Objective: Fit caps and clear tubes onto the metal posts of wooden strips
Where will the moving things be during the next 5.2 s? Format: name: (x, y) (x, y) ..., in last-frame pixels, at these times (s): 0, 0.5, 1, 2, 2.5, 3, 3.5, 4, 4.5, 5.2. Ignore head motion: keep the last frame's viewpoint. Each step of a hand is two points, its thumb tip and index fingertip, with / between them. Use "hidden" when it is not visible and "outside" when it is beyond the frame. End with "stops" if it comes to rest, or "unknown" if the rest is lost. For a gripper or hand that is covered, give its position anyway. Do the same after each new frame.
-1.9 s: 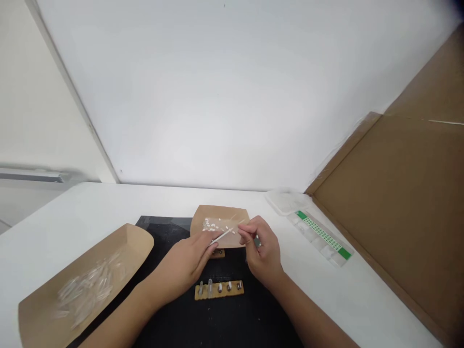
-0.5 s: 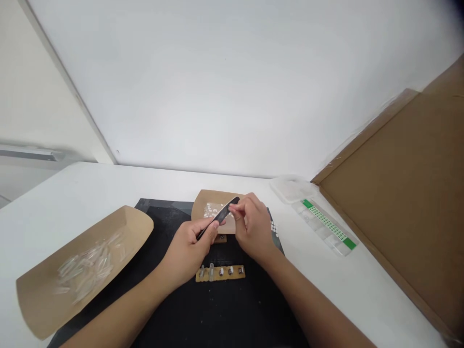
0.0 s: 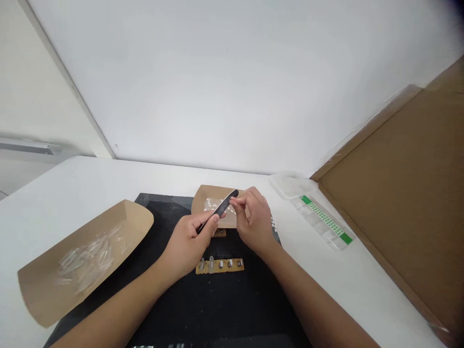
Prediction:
clear plastic nail tip: (231, 200) (229, 201) (234, 200) (231, 201) (228, 201) (226, 204) (225, 208) (233, 204) (235, 210) (237, 207)
left hand: (220, 216)/(222, 227) (218, 215)/(220, 224) (216, 212)/(221, 212) (220, 217)/(225, 229) (219, 217)/(224, 223) (219, 216)/(223, 228) (219, 218)/(223, 229) (218, 219)/(225, 212) (214, 217)/(218, 203) (221, 220)/(227, 216)
right hand: (233, 202)/(234, 213) (232, 204)/(232, 214) (239, 201)/(237, 205) (235, 205)/(234, 213) (232, 204)/(232, 215) (231, 205)/(231, 216) (231, 204)/(232, 215) (236, 206)/(234, 210) (245, 203)/(233, 207) (241, 207)/(239, 209)

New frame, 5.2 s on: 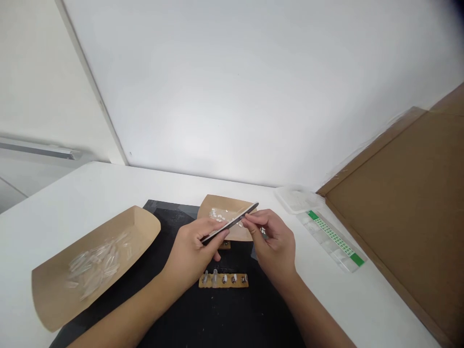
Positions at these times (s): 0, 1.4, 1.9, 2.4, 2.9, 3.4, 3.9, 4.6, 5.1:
black nail file: (231, 223) (228, 219) (226, 218) (225, 220) (225, 219) (228, 218) (228, 217) (187, 204) (186, 216)
clear plastic nail tip: (243, 218) (232, 215) (231, 215) (224, 224) (225, 223) (233, 215) (232, 213) (249, 218) (248, 224)
left hand: (227, 231)/(232, 227) (223, 229)/(230, 232) (223, 228)/(231, 229) (222, 226)/(230, 227) (221, 226)/(229, 226) (223, 227)/(230, 227) (223, 228)/(230, 228) (184, 208)/(186, 201) (211, 217)/(215, 215)
right hand: (247, 219)/(245, 221) (237, 220)/(236, 229) (235, 220)/(236, 229) (231, 220)/(232, 229) (232, 220)/(233, 228) (236, 217)/(235, 225) (234, 218)/(235, 226) (253, 217)/(255, 213) (250, 224)/(251, 227)

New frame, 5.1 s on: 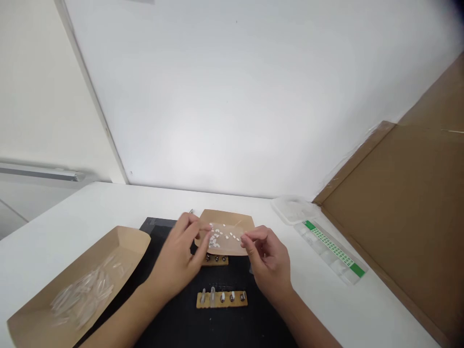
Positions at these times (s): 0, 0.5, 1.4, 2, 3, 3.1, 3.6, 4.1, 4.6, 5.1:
clear plastic nail tip: (242, 237) (230, 251) (240, 274) (248, 293) (244, 293) (244, 294) (244, 294) (243, 291) (243, 294) (243, 295)
left hand: (206, 232)/(210, 230) (229, 252)/(230, 251) (245, 276)/(232, 266) (220, 266)/(244, 245) (225, 305)/(240, 305) (228, 306)/(243, 308) (236, 304)/(246, 305) (233, 304)/(235, 289) (238, 324)/(231, 292) (240, 320)/(229, 288)
right hand: (244, 237)/(245, 240) (236, 253)/(238, 258) (233, 292)/(240, 274) (242, 327)/(250, 288) (239, 322)/(246, 289) (238, 318)/(245, 289) (241, 328)/(244, 287) (247, 314)/(249, 299) (243, 304)/(253, 306) (241, 299)/(251, 306)

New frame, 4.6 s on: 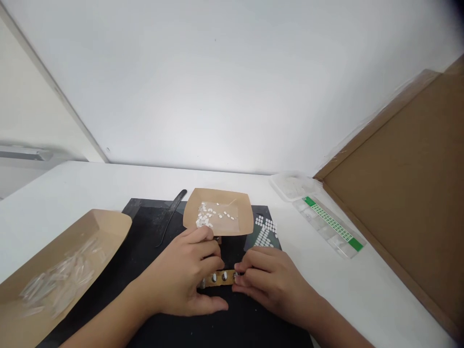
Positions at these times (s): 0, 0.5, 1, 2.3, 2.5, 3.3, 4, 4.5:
wooden strip with metal posts: (218, 279) (218, 279) (218, 279) (218, 279) (218, 279) (216, 286) (210, 285) (205, 285)
metal post with white adhesive pad: (214, 277) (214, 277) (214, 277) (214, 278) (214, 277) (222, 259) (204, 236) (206, 233)
left hand: (229, 306)/(222, 274) (232, 303)/(220, 270) (227, 293)/(217, 275) (211, 282)/(209, 282) (211, 279)/(209, 282) (220, 263)/(221, 264) (205, 237)/(205, 237) (204, 236)/(203, 236)
right hand: (236, 285)/(246, 287) (233, 281)/(245, 286) (236, 282)/(247, 288) (238, 290)/(241, 278) (240, 289)/(238, 271) (235, 299)/(240, 276) (226, 305)/(228, 309) (221, 301)/(223, 309)

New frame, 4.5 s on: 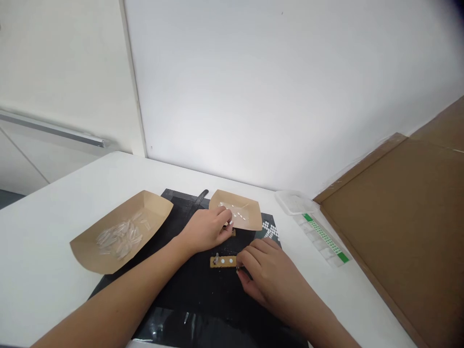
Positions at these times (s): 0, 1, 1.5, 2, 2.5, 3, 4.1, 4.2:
metal post with white adhesive pad: (229, 222) hidden hidden hidden hidden (241, 228) (250, 231) (251, 231)
metal post with clear nail tip: hidden (231, 250) (227, 249) (226, 257) stops
left hand: (229, 224)/(227, 224) (225, 217)/(223, 217) (224, 217)/(222, 217) (224, 216)/(224, 218) (226, 217)/(227, 219) (243, 227)/(242, 228) (246, 234)/(248, 231) (247, 233)/(252, 231)
right hand: (241, 268)/(243, 273) (233, 261)/(230, 254) (224, 262)/(224, 245) (221, 274)/(224, 250) (220, 277)/(224, 251) (248, 231)/(246, 221) (252, 235)/(254, 232) (253, 236)/(254, 232)

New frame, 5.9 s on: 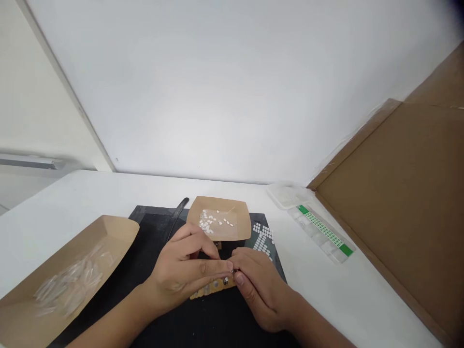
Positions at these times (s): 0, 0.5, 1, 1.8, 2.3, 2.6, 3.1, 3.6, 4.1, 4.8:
metal post with white adhesive pad: (233, 270) (231, 262) (230, 260) (234, 265) (231, 269) (227, 267) (224, 264) (224, 259) stops
left hand: (221, 264)/(235, 270) (221, 258)/(231, 263) (222, 264)/(230, 265) (226, 268)/(231, 267) (225, 272)/(228, 271) (223, 270)/(226, 272) (222, 266)/(226, 269) (218, 262)/(223, 262) (220, 259)/(223, 263) (216, 262)/(218, 268)
right hand: (237, 275)/(227, 283) (235, 263)/(223, 262) (235, 260)/(227, 254) (240, 273)/(233, 272) (234, 264)/(238, 271) (234, 258)/(238, 269) (233, 257)/(236, 268) (232, 254)/(235, 266) (231, 253)/(234, 263) (227, 257)/(229, 269)

